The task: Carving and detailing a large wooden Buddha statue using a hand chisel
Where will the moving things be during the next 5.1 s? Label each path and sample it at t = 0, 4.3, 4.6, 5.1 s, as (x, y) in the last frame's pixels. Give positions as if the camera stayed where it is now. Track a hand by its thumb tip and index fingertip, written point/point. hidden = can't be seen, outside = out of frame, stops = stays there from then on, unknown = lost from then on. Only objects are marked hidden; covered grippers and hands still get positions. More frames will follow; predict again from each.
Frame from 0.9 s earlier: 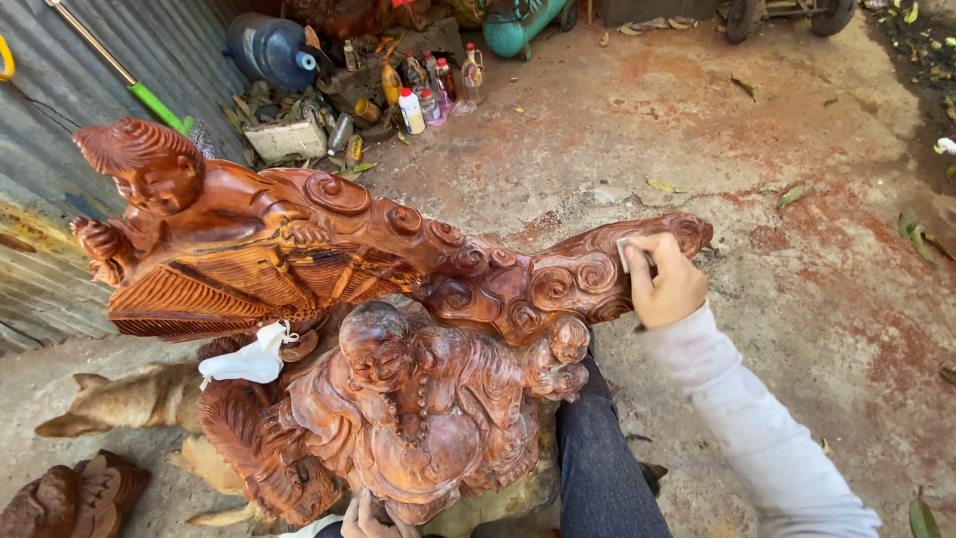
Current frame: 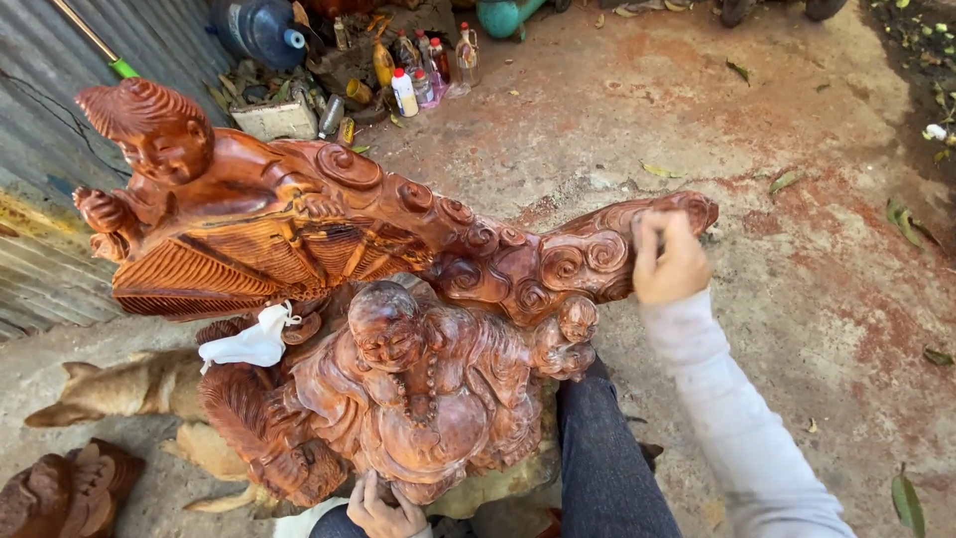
small piece of sandpaper: (657, 244) hidden hidden (633, 254)
right hand: (647, 230)/(640, 240) (673, 226)/(670, 220) (636, 234)/(635, 231) (595, 249)/(597, 245)

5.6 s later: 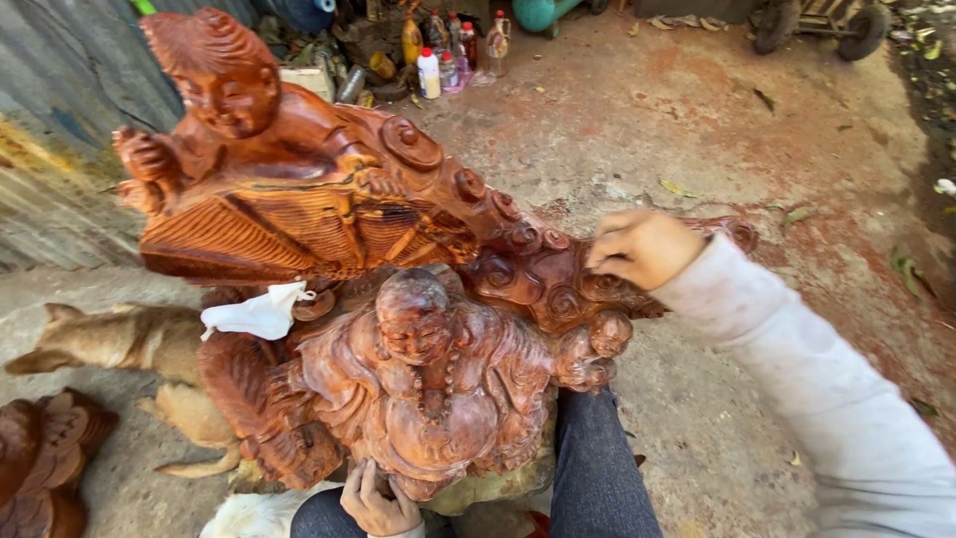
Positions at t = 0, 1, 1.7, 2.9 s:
small piece of sandpaper: hidden hidden (633, 307) (646, 455)
left hand: (388, 475)/(369, 462) (390, 479)/(370, 465) (388, 480)/(367, 464) (424, 496)/(376, 476)
right hand: (593, 274)/(588, 269) (567, 285)/(569, 293) (637, 299)/(625, 304) (648, 448)/(655, 446)

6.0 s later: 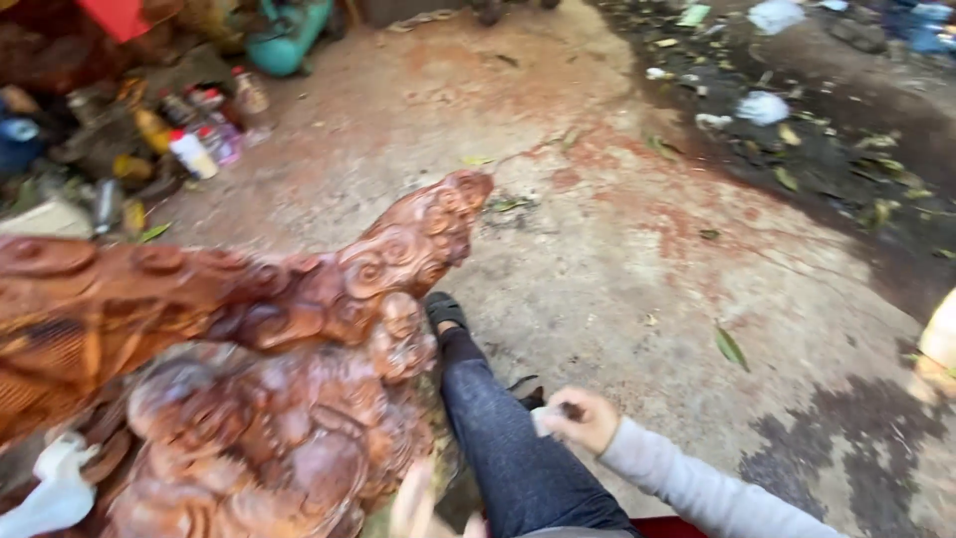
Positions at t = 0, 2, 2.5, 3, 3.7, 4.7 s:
small piece of sandpaper: (544, 420) hidden hidden (521, 462) hidden hidden
wooden-handled hand chisel: hidden hidden hidden hidden (432, 437) outside
left hand: (489, 485)/(452, 439) (534, 452)/(534, 453) (535, 447)/(536, 447) (534, 448)/(536, 449) (456, 489)/(447, 480) outside

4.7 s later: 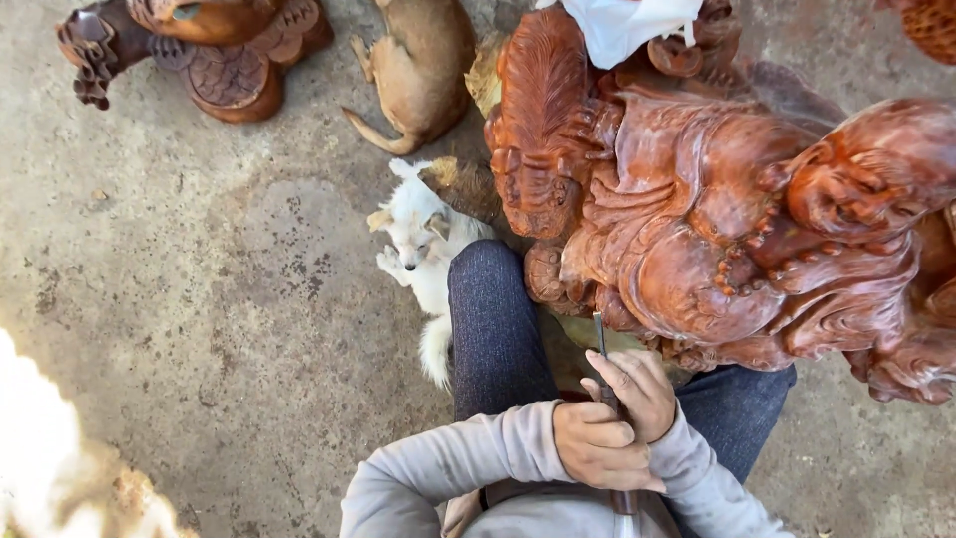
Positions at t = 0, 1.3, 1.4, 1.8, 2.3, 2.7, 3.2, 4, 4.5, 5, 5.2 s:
wooden-handled hand chisel: (611, 403) (611, 363) (611, 363) (612, 362) (616, 367) (614, 365) (566, 359) (541, 326) (540, 317) (544, 323) (542, 326)
left hand: (658, 491)/(646, 470) (657, 426)/(630, 417) (658, 429)/(630, 420) (660, 424)/(633, 413) (668, 434)/(633, 423) (665, 431)/(631, 421) (591, 394)/(590, 393) (570, 354)/(553, 355) (572, 343)/(553, 348) (571, 356)/(554, 356) (574, 361)/(552, 359)
right hand: (588, 384)/(592, 355) (600, 327)/(608, 326) (601, 327)/(606, 327) (603, 326)/(608, 324) (604, 334)/(610, 331) (604, 331)/(607, 327) (565, 332)/(552, 314) (548, 306)/(540, 281) (542, 294)/(537, 275) (551, 300)/(543, 281) (548, 305)/(540, 281)

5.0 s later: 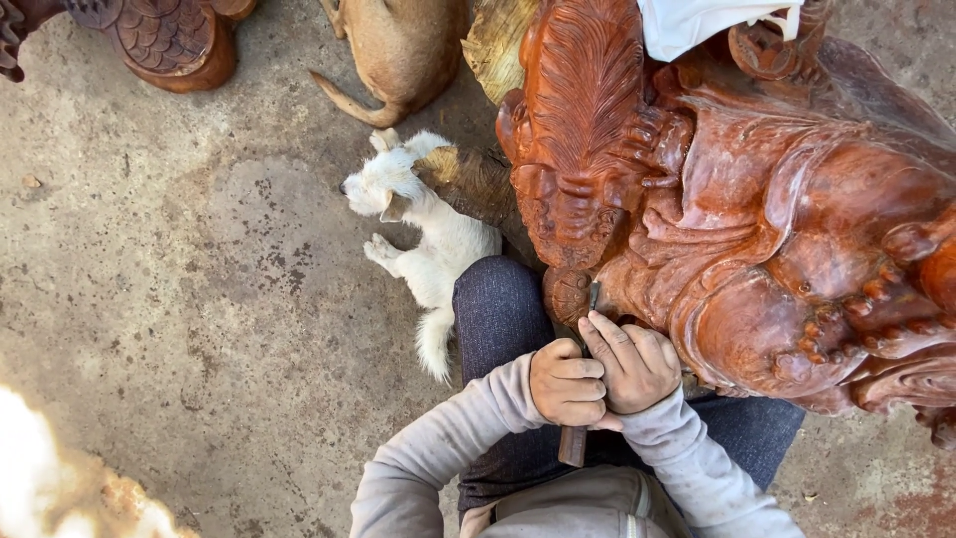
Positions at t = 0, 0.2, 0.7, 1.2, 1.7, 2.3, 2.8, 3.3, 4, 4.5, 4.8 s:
wooden-handled hand chisel: (583, 374) (581, 380) (587, 386) (583, 371) (588, 382) (585, 378) (586, 380) (591, 391) (712, 501) (653, 449) (613, 402)
left hand: (617, 417)/(593, 409) (621, 422)/(592, 414) (633, 424)/(600, 416) (624, 420)/(591, 410) (638, 436)/(602, 412) (626, 418)/(591, 411) (627, 423)/(593, 411) (622, 454)/(604, 433) (560, 313)/(589, 276) (688, 527)/(719, 535) (675, 512)/(652, 475)
right hand: (592, 350)/(579, 321) (590, 360)/(577, 325) (596, 339)/(606, 331) (592, 351)/(579, 320) (596, 347)/(584, 325) (591, 355)/(584, 319) (596, 359)/(582, 322) (606, 370)/(589, 348) (677, 459)/(684, 448) (640, 402)/(619, 378) (607, 368)/(591, 351)

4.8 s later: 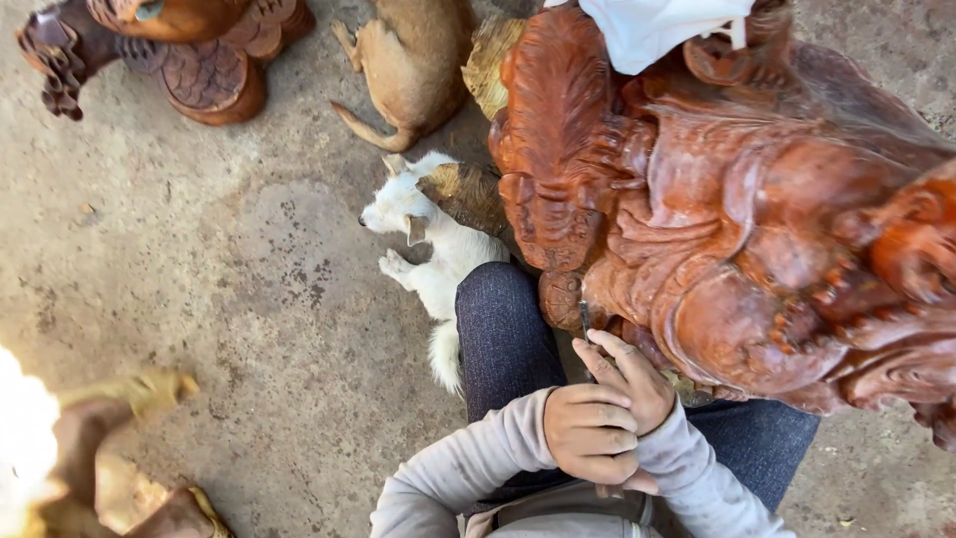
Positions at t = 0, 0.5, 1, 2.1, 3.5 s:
wooden-handled hand chisel: (596, 392) (577, 371) (576, 372) (573, 373) outside
left hand: (651, 495)/(632, 460) (616, 462)/(599, 428) (617, 452)/(597, 417) (610, 466)/(587, 428) (629, 382)/(624, 371)
right hand: (594, 361)/(578, 345) (579, 343)/(568, 328) (581, 346)/(570, 323) (583, 345)/(569, 321) (769, 509)/(776, 508)

